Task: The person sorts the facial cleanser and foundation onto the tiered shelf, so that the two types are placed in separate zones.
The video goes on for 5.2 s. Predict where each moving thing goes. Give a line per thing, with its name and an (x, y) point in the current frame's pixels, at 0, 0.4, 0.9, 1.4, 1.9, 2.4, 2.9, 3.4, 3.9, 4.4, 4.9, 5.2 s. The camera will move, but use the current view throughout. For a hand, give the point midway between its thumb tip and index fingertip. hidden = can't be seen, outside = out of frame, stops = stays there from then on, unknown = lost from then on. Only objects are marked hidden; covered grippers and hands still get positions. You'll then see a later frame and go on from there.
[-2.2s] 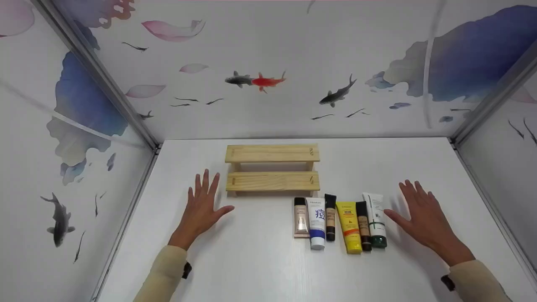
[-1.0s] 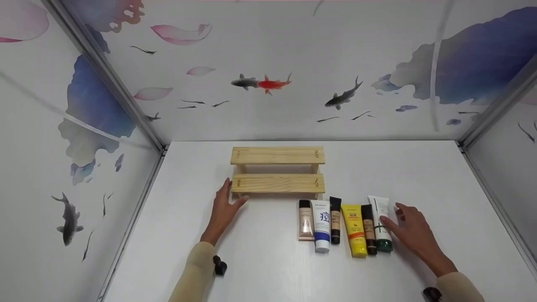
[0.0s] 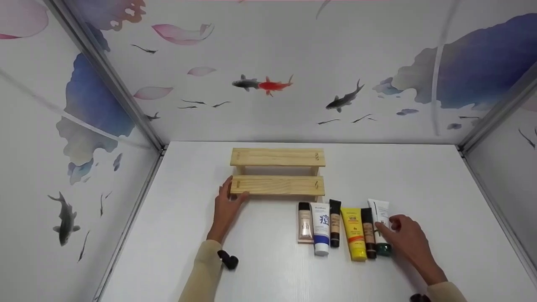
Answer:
white cleanser tube with dark green cap: (381, 226) (381, 227) (381, 226) (381, 226) (383, 225) (384, 219) (387, 207) (388, 198) (380, 191) (376, 185) (375, 182) (371, 179)
right hand: (385, 222) (384, 226) (384, 226) (385, 225) (387, 224) (387, 219) (389, 208) (389, 198) (382, 193) (378, 187) (377, 184) (372, 181)

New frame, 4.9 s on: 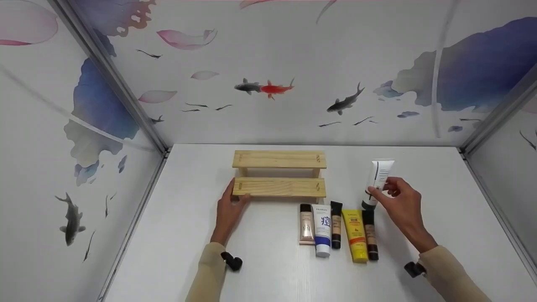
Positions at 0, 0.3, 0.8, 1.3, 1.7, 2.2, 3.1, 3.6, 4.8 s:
white cleanser tube with dark green cap: (376, 184) (372, 181) (362, 175) (353, 168) (346, 165) (339, 162) (325, 154) (317, 148) (301, 139)
right hand: (378, 186) (373, 183) (364, 177) (355, 171) (348, 167) (342, 165) (327, 156) (320, 151) (303, 142)

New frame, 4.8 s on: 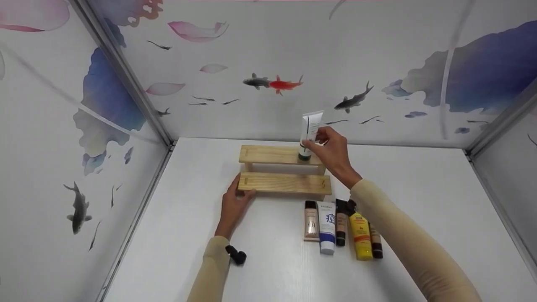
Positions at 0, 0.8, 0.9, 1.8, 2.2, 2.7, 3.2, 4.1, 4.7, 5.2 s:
white cleanser tube with dark green cap: (309, 135) (292, 137) (290, 136) (272, 135) (265, 136) (260, 136) stops
right hand: (311, 139) (295, 141) (293, 140) (275, 140) (269, 140) (264, 140) (268, 142) (292, 144) (307, 149) (325, 152)

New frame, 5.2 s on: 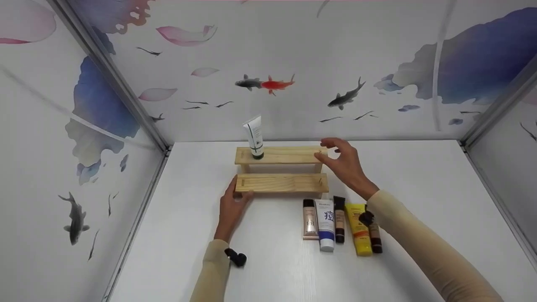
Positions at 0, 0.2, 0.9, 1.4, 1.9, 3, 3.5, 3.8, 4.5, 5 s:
right hand: (320, 150) (328, 152) (344, 170) (357, 183) (366, 197) (377, 215) stops

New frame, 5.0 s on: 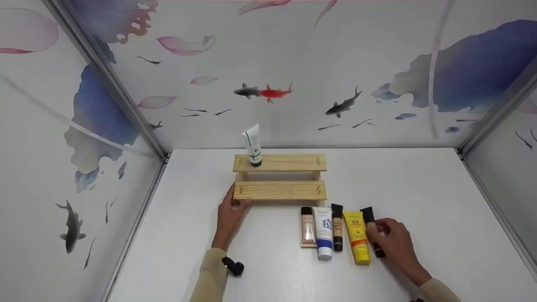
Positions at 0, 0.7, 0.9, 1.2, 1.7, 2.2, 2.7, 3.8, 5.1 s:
slim brown foundation tube with black ends: (373, 232) (384, 223) (385, 218) (385, 213) (384, 207) (379, 199) (377, 193) (369, 178) (350, 169)
right hand: (373, 224) (386, 217) (388, 213) (388, 209) (387, 202) (382, 196) (381, 190) (372, 176) (354, 168)

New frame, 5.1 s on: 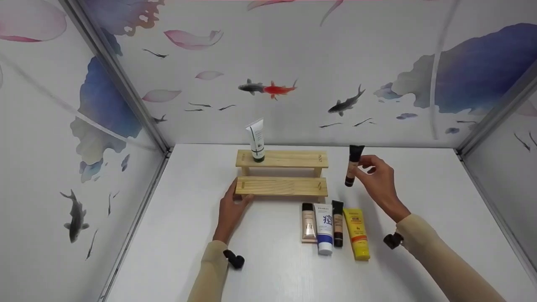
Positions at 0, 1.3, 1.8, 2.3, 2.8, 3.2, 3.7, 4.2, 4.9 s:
slim brown foundation tube with black ends: (352, 166) (326, 157) (313, 158) (293, 162) (272, 169) (264, 172) (257, 174) stops
right hand: (356, 165) (329, 157) (316, 158) (295, 162) (276, 169) (268, 172) (261, 173) (260, 173) (276, 172)

